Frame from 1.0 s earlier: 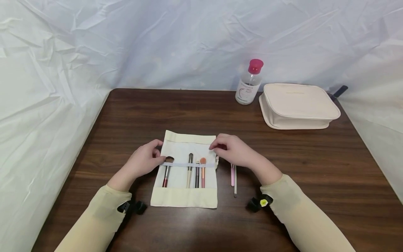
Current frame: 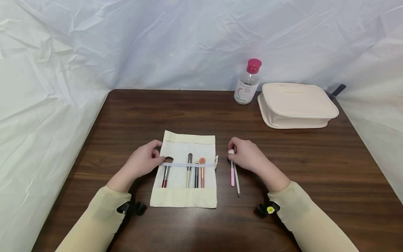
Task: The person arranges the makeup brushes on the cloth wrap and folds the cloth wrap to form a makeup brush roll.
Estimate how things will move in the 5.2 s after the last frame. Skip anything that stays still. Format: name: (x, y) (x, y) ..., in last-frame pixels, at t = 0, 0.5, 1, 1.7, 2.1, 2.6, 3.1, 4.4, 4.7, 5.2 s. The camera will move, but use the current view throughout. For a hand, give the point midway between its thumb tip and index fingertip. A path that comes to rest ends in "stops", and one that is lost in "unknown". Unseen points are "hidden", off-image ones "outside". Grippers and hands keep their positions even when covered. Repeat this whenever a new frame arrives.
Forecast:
pink-handled makeup brush: (232, 169) (233, 166) (219, 152) (188, 141) (185, 149) (181, 163) (180, 170) stops
right hand: (232, 153) (230, 149) (226, 139) (194, 130) (190, 136) (184, 145) (185, 151) (212, 143) (230, 151) (236, 166)

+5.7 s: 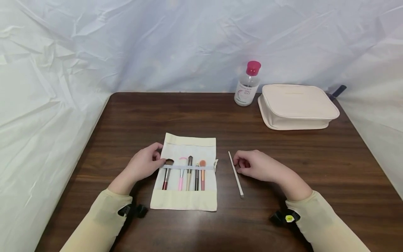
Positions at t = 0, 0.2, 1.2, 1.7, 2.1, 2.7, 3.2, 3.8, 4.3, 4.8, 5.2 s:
thin white makeup brush: (236, 175) (236, 174) (228, 158) (221, 155) (235, 163) (215, 140) (211, 148) (209, 168) (209, 173) stops
right hand: (238, 170) (237, 174) (231, 160) (226, 157) (223, 151) (219, 121) (212, 130) (206, 149) (209, 155) stops

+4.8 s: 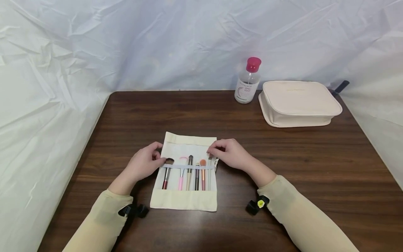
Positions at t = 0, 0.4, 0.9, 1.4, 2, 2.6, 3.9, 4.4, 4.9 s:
cream cloth brush wrap: (186, 173) (186, 173) (186, 173) (199, 166) (203, 164) (208, 165) (218, 158) stops
pink-handled makeup brush: (181, 174) (181, 174) (181, 174) (194, 168) (201, 167) (203, 166) hidden hidden hidden
thin white makeup brush: (210, 173) (210, 173) (210, 173) (220, 159) (222, 153) (224, 150) (222, 140) (221, 141) (221, 146)
left hand: (164, 155) (164, 155) (164, 154) (173, 153) (176, 165) (183, 172) (192, 164) (195, 172) (192, 161)
right hand: (210, 153) (211, 152) (215, 168) (228, 151) (227, 148) (211, 196) (248, 167) (242, 171) (245, 165)

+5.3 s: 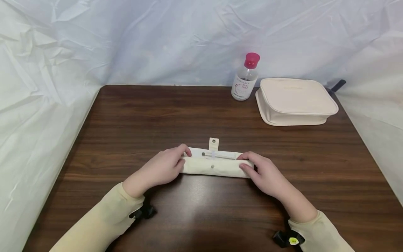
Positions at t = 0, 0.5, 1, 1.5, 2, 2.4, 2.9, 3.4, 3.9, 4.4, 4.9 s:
cream cloth brush wrap: (215, 163) (215, 164) (215, 172) (215, 177) (215, 168) (215, 167) (214, 166) stops
left hand: (187, 158) (191, 168) (190, 180) (189, 190) (184, 184) (183, 182) (182, 170) (180, 164) (189, 167) (190, 174) (191, 170)
right hand: (241, 165) (240, 167) (237, 180) (242, 193) (242, 186) (244, 184) (245, 171) (240, 173) (240, 171) (243, 170) (234, 177)

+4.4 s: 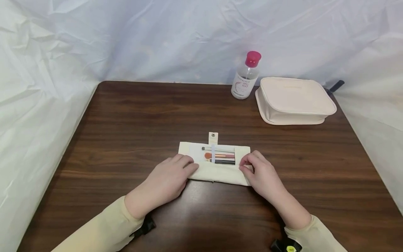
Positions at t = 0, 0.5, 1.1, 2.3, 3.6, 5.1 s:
left hand: (191, 173) (192, 169) (195, 169) (205, 179) (194, 160) (208, 162)
right hand: (244, 169) (235, 176) (233, 175) (237, 165) (230, 164) (216, 150)

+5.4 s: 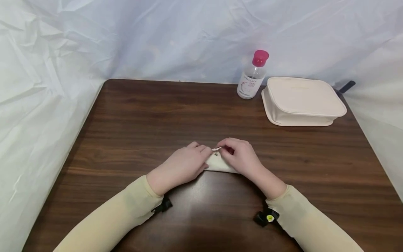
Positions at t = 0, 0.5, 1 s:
right hand: (220, 150) (219, 157) (218, 162)

